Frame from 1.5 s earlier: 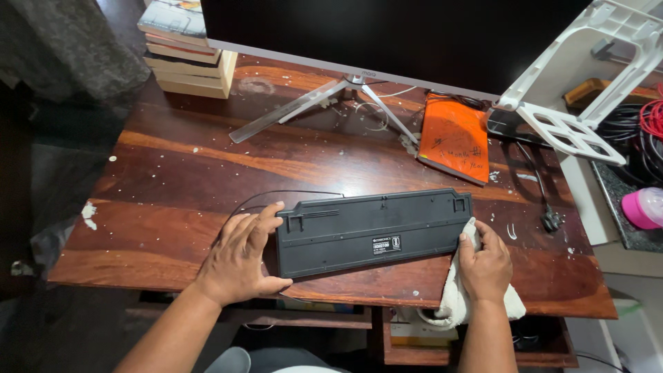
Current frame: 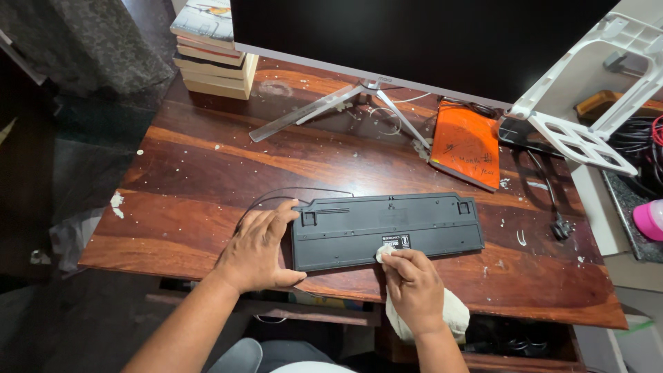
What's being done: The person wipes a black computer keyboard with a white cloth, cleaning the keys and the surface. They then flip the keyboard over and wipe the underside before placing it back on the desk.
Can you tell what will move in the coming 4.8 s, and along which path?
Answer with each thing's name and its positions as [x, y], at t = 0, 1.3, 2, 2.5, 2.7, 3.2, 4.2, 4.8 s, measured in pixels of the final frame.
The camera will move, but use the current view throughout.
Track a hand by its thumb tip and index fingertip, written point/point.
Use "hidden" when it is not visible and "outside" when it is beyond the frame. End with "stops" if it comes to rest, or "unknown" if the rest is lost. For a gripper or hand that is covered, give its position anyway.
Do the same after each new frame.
white cloth: [440, 309] [444, 310] [471, 305] [469, 305] [466, 305] [450, 299] [493, 272] [484, 292]
left hand: [298, 278]/[295, 213] [302, 276]/[299, 199] [302, 275]/[294, 207] [304, 277]/[298, 216] [304, 275]/[298, 215] [303, 273]/[296, 209] [301, 273]/[293, 220] [302, 271]/[297, 216]
right hand: [386, 264]/[385, 257] [428, 257]/[428, 250] [482, 248]/[485, 242] [476, 248]/[477, 244] [462, 249]/[464, 243] [410, 253]/[410, 247] [454, 207]/[460, 200] [450, 239]/[453, 238]

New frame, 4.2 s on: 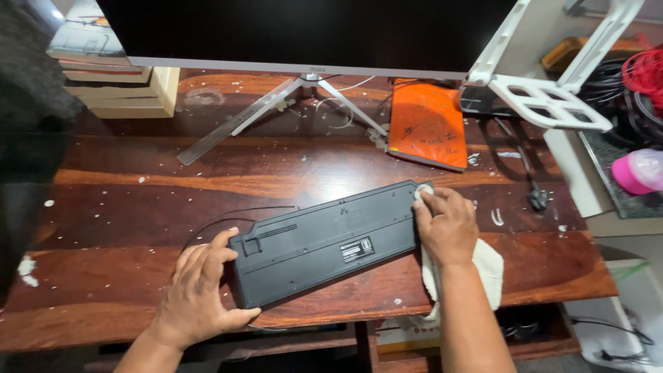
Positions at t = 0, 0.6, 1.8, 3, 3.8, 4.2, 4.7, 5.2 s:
black computer keyboard: [331, 242] [341, 241] [339, 245] [336, 248] [497, 188] [393, 208] [343, 232] [339, 238]
white cloth: [468, 270] [459, 297] [442, 308] [420, 294] [432, 334] [412, 291] [403, 322] [385, 346]
left hand: [253, 310]/[231, 255] [252, 309]/[232, 251] [253, 317]/[230, 247] [255, 313]/[234, 245] [351, 305]/[311, 234] [323, 292]/[284, 225] [279, 289]/[247, 219] [272, 289]/[246, 218]
right hand: [418, 204]/[424, 194] [417, 241]/[420, 240] [416, 250]/[419, 246] [418, 243]/[435, 226] [537, 195]/[556, 165] [494, 187]/[462, 170] [423, 244]/[410, 249] [367, 276]/[370, 279]

